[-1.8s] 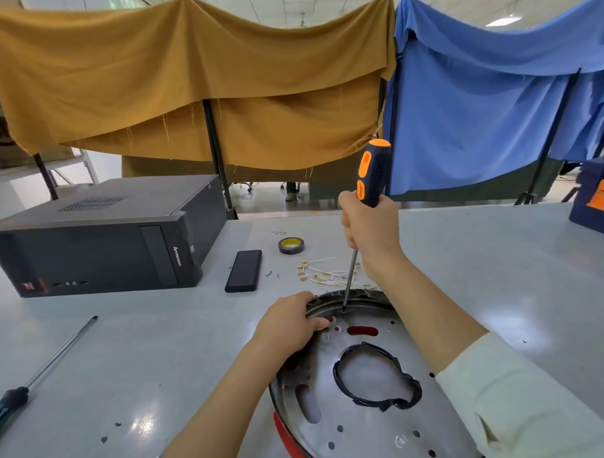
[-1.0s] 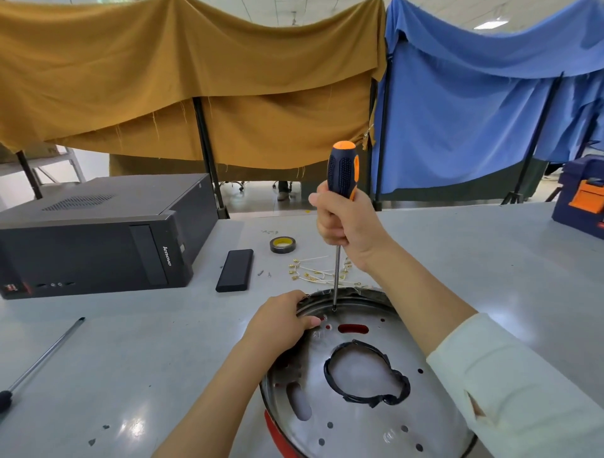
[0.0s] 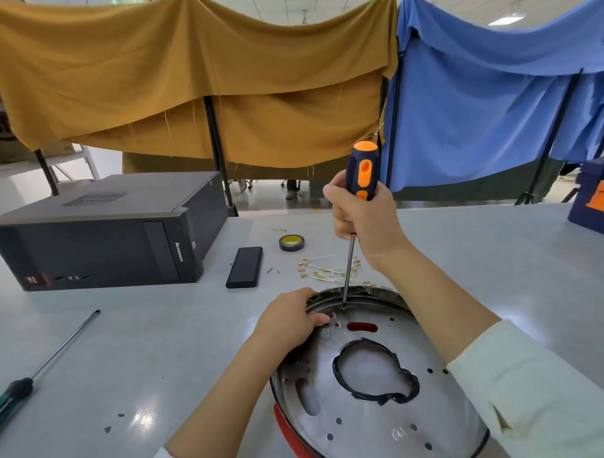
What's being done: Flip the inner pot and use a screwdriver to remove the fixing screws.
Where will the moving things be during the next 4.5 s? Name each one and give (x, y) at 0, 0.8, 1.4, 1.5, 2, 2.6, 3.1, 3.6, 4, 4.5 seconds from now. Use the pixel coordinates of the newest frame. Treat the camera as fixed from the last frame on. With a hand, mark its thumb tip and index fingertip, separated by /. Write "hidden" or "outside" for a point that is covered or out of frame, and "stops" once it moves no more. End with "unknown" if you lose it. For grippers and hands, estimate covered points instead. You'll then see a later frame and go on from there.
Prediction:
navy and orange screwdriver: (359, 203) (353, 201) (373, 200) (367, 200) (370, 202) (358, 201) (365, 201) (370, 201) (370, 201) (381, 200)
right hand: (327, 191)/(336, 191) (321, 188)/(334, 196) (347, 180)/(358, 186) (336, 183)/(352, 197) (343, 187)/(360, 188) (373, 186)/(339, 193) (379, 192)/(345, 195) (372, 196)/(355, 200) (382, 196)/(345, 200) (376, 202)/(360, 204)

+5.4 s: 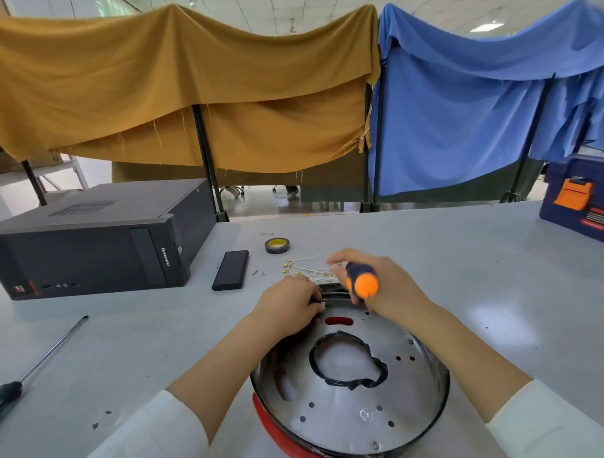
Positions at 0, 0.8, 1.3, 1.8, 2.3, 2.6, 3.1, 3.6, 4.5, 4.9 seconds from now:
navy and orange screwdriver: (357, 274) (351, 321) (350, 320) (348, 324) (348, 322) (348, 324) (350, 307) (380, 302) (378, 284) (373, 289)
round metal pot with red base: (349, 368) (349, 372) (349, 372) (349, 372) (349, 372) (349, 372) (349, 372) (347, 372) (333, 373) (343, 371)
left hand: (322, 299)/(319, 294) (311, 300)/(319, 295) (304, 303)/(316, 283) (304, 258)/(303, 260) (266, 267)/(271, 266) (268, 267)/(273, 268) (285, 248)/(288, 247) (284, 302)/(304, 290) (283, 301)/(289, 297) (280, 312)/(277, 298)
right hand: (343, 279)/(325, 265) (346, 315)/(345, 310) (346, 315)/(345, 310) (345, 317)/(343, 312) (346, 318)/(344, 312) (344, 315)/(344, 313) (347, 312)/(344, 304) (378, 305)/(370, 296) (369, 293)/(359, 285) (360, 299)/(359, 288)

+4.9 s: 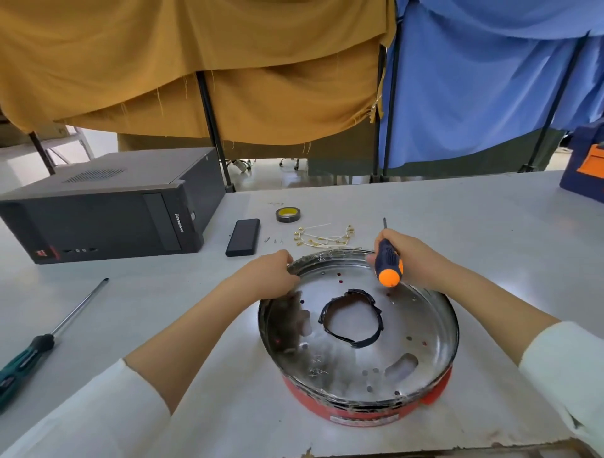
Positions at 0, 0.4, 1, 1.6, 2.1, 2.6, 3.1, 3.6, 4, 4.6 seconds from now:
navy and orange screwdriver: (387, 253) (382, 178) (370, 172) (364, 185) (367, 181) (360, 180) (365, 175) (366, 176) (356, 178) (349, 182)
small silver screw: (386, 396) (386, 396) (386, 396) (328, 265) stops
left hand: (294, 275)/(290, 263) (333, 281)/(319, 267) stops
right hand: (374, 263)/(373, 252) (344, 175)/(370, 199) (346, 189)/(368, 199) (343, 196)/(359, 206) (346, 195)/(359, 206) (340, 196)/(357, 205) (345, 189)/(360, 200) (346, 191)/(360, 200) (338, 190)/(354, 205) (331, 195)/(351, 208)

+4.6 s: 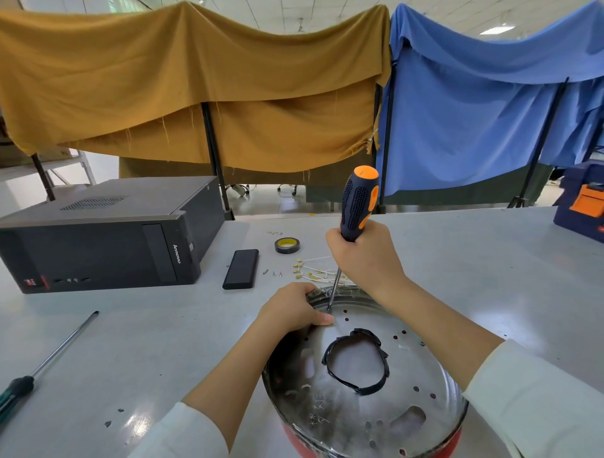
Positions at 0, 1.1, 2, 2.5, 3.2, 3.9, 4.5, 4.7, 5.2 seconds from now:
navy and orange screwdriver: (352, 223) (331, 202) stops
left hand: (333, 318)/(318, 300) (334, 318)/(317, 292) (333, 319)/(318, 296) (333, 317)/(315, 286) (333, 319)/(318, 292) stops
right hand: (334, 235)/(354, 249) (307, 197)/(317, 195) (297, 189)/(318, 192) (302, 175)/(319, 181) (302, 190)/(318, 194) (295, 198)/(319, 196) (302, 197)/(317, 196) (315, 193)/(318, 191) (336, 195)/(319, 198)

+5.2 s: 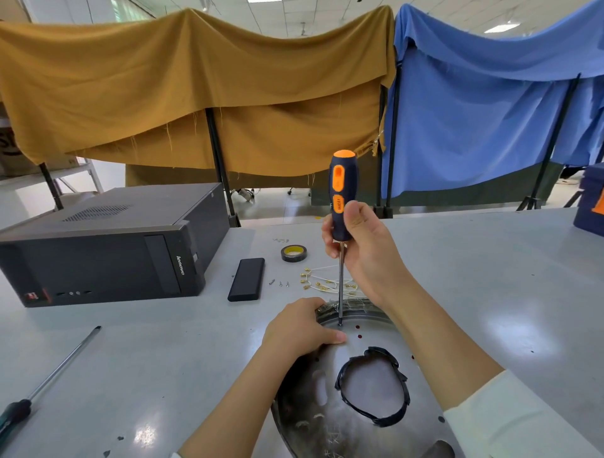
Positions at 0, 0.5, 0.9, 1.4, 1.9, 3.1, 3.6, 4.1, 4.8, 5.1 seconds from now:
navy and orange screwdriver: (343, 214) (346, 211) (343, 211) (344, 210) (347, 211) (349, 211) (349, 203) (400, 204) (390, 300) (382, 311)
left hand: (346, 334)/(326, 309) (345, 333)/(324, 308) (346, 332)/(325, 306) (345, 332)/(326, 309) (345, 332)/(326, 314) (346, 332)/(326, 316) (346, 334)/(330, 301) (343, 320)/(337, 307) (339, 313)/(340, 316) (331, 296)/(331, 300)
right hand: (347, 204)/(329, 208) (354, 206)/(329, 207) (349, 211)/(326, 217) (355, 205)/(323, 216) (343, 210)/(335, 217) (337, 214)/(338, 218) (357, 208)/(329, 211) (369, 195)/(371, 218) (379, 307)/(377, 299) (383, 321)/(373, 308)

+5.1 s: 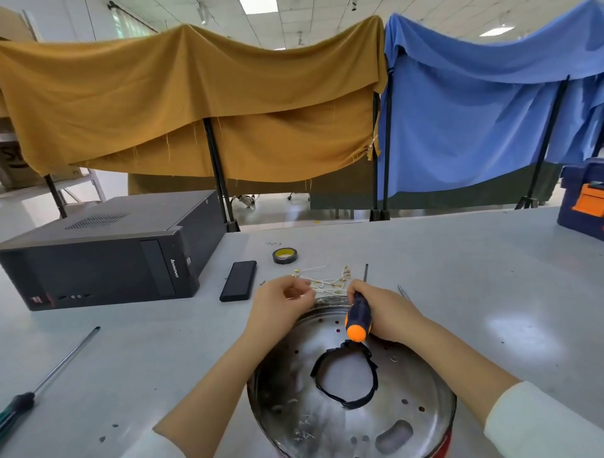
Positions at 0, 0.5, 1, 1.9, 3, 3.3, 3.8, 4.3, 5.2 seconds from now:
navy and orange screwdriver: (360, 306) (360, 308) (361, 312) (360, 313) (360, 313) (359, 313) (359, 314) (358, 314) (405, 305)
left hand: (311, 293)/(311, 296) (270, 295)/(264, 292) (273, 286)/(271, 288) (261, 282)/(269, 283) (263, 284)/(266, 285) (258, 287)/(265, 286) (271, 284)/(271, 285) (270, 285)/(268, 281) (267, 325)/(289, 296)
right hand: (361, 315)/(351, 303) (360, 314)/(350, 303) (364, 315)/(352, 303) (354, 314)/(352, 303) (354, 314)/(354, 303) (356, 316)/(352, 303) (355, 316)/(354, 303) (354, 313)/(353, 303) (390, 326)/(393, 307)

